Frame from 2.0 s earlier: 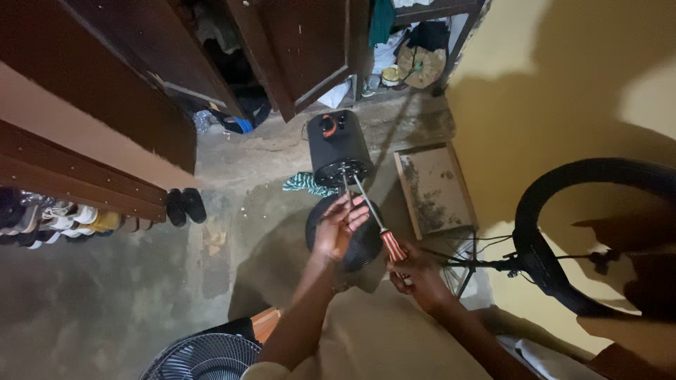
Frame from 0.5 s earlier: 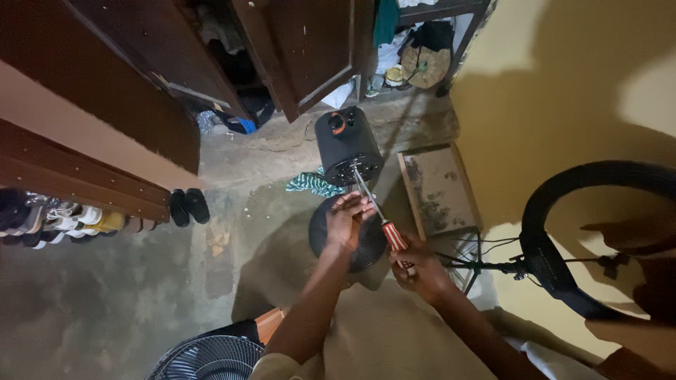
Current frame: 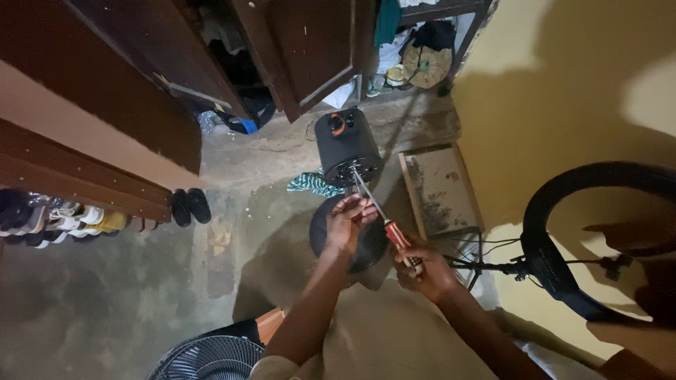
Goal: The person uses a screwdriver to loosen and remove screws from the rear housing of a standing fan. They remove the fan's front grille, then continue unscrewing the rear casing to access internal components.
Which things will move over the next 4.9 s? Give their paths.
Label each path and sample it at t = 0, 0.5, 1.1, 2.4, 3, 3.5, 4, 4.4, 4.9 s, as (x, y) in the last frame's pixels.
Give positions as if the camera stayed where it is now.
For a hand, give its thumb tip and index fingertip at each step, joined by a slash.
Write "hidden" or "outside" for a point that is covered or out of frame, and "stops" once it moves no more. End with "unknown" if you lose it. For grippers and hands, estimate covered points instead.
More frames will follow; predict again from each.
screwdriver with red and white striped handle: (389, 223) (391, 223) (384, 224) (387, 229) (389, 230) (390, 234) (389, 234) (381, 221) (369, 226)
left hand: (360, 204)/(359, 198) (356, 200)/(355, 198) (358, 193)/(359, 189) (367, 193)/(362, 177) (368, 194)/(362, 177) (370, 198)/(363, 182) (368, 194)/(363, 182) (366, 187)/(369, 188) (353, 184)/(356, 180)
right hand: (402, 249)/(397, 245) (412, 244)/(386, 233) (404, 252)/(382, 236) (407, 257)/(384, 240) (411, 258)/(385, 241) (412, 262)/(388, 244) (410, 263)/(390, 245) (381, 255)/(390, 225) (375, 256)/(375, 232)

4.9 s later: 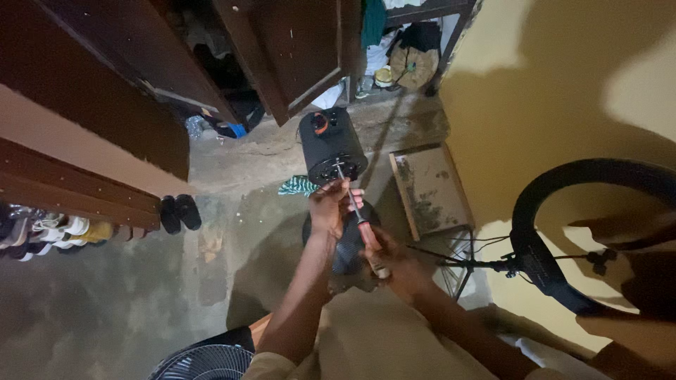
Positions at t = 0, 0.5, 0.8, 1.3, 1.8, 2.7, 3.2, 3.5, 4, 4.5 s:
screwdriver with red and white striped handle: (362, 223) (366, 224) (360, 220) (366, 218) (368, 218) (370, 216) (370, 205) (360, 207) (359, 211) (374, 198)
left hand: (346, 181)/(349, 178) (338, 172)/(348, 169) (339, 165)/(348, 163) (338, 165)/(346, 164) (338, 167)/(348, 165) (338, 165)/(347, 163) (346, 166)/(353, 163) (340, 165)/(349, 160) (336, 161)/(345, 157) (338, 160)/(346, 155)
right hand: (368, 252)/(368, 229) (375, 249)/(366, 230) (365, 255)/(362, 222) (381, 231)/(358, 227) (368, 239)/(367, 238) (380, 232)/(364, 230) (375, 226)/(383, 211) (373, 222)/(362, 209) (369, 231)/(364, 220) (382, 229)/(397, 223)

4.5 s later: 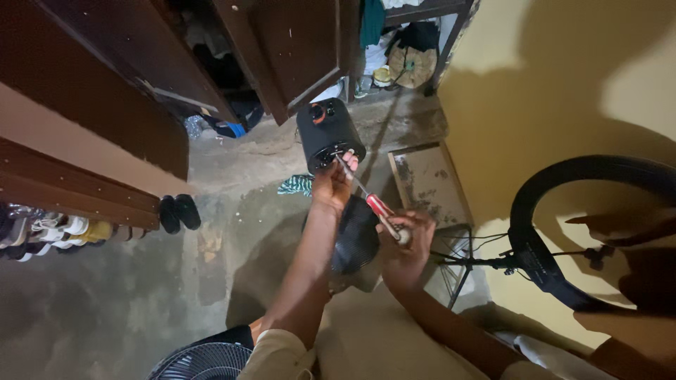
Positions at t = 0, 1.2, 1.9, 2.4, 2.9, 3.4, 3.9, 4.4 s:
screwdriver with red and white striped handle: (372, 198) (377, 198) (374, 198) (371, 198) (366, 206) (371, 215) stops
left hand: (335, 161)/(344, 156) (338, 154)/(347, 151) (337, 153)/(347, 149) (337, 150)/(347, 147) (337, 154)/(349, 151) (333, 164)/(345, 162) stops
right hand: (381, 229)/(395, 222) (387, 228)/(388, 222) (384, 228)/(394, 215) (379, 230)/(381, 216) (372, 234)/(381, 223) (383, 239)/(387, 234) (387, 244)/(391, 239) (389, 244)/(389, 245)

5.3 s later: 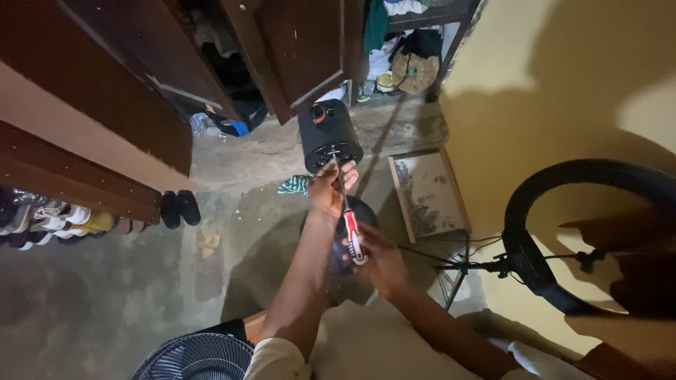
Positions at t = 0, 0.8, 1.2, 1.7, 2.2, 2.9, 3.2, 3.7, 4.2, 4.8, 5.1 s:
screwdriver with red and white striped handle: (349, 213) (354, 216) (354, 215) (358, 214) (354, 217) (357, 220) (359, 223) (365, 243) (356, 235) stops
left hand: (333, 169)/(339, 162) (331, 164)/(341, 161) (331, 165)/(341, 162) (331, 165)/(342, 162) (332, 164)/(343, 161) (335, 164)/(340, 165) (334, 167)/(340, 166) (315, 191)/(316, 186) (323, 193)/(327, 187) (327, 189)/(330, 185) (328, 188)/(329, 183)
right hand: (361, 238)/(354, 228) (352, 247)/(356, 232) (357, 242)/(357, 237) (356, 244)/(362, 228) (357, 249)/(354, 237) (349, 256)/(358, 235) (353, 260)/(361, 236) (369, 282)/(372, 257) (358, 271)/(364, 252) (350, 264)/(353, 250) (350, 264)/(352, 250)

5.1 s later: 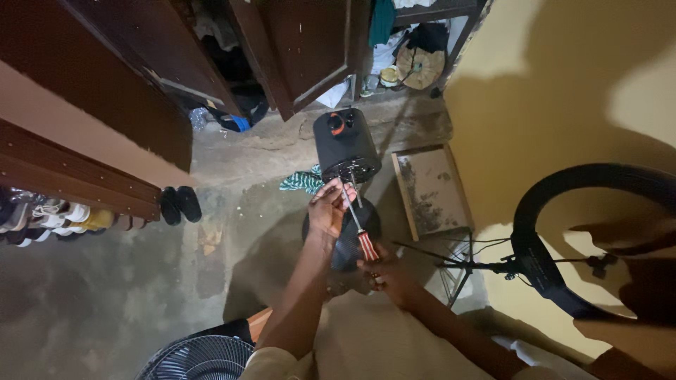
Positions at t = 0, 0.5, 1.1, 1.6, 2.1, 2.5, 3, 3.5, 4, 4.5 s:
screwdriver with red and white striped handle: (361, 232) (363, 233) (363, 234) (364, 230) (350, 228) (339, 232) (338, 232) (345, 230) stops
right hand: (359, 263)/(360, 249) (361, 264)/(360, 246) (360, 267)/(364, 251) (372, 254)/(359, 246) (353, 254)/(347, 237) (343, 264)/(332, 242) (340, 266)/(335, 252) (341, 272)/(341, 257) (335, 268)/(337, 256) (333, 269)/(336, 254)

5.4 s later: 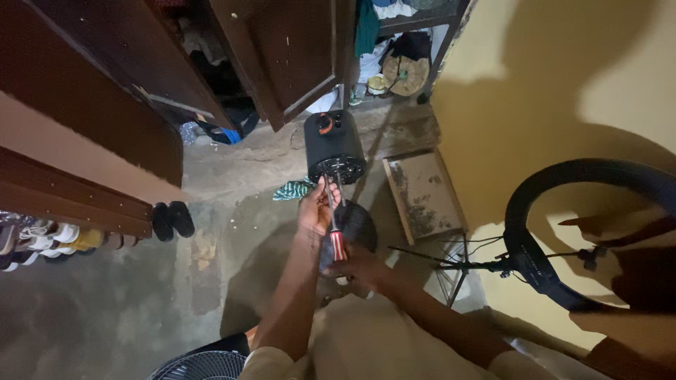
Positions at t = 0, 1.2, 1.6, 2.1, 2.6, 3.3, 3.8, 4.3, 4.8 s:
right hand: (330, 271)/(332, 249) (338, 273)/(332, 260) (334, 273)/(332, 265) (339, 279)/(339, 265) (336, 276)/(338, 255) (354, 262)/(338, 246) (356, 245)/(338, 239) (338, 253)/(324, 245) (338, 253)/(329, 241)

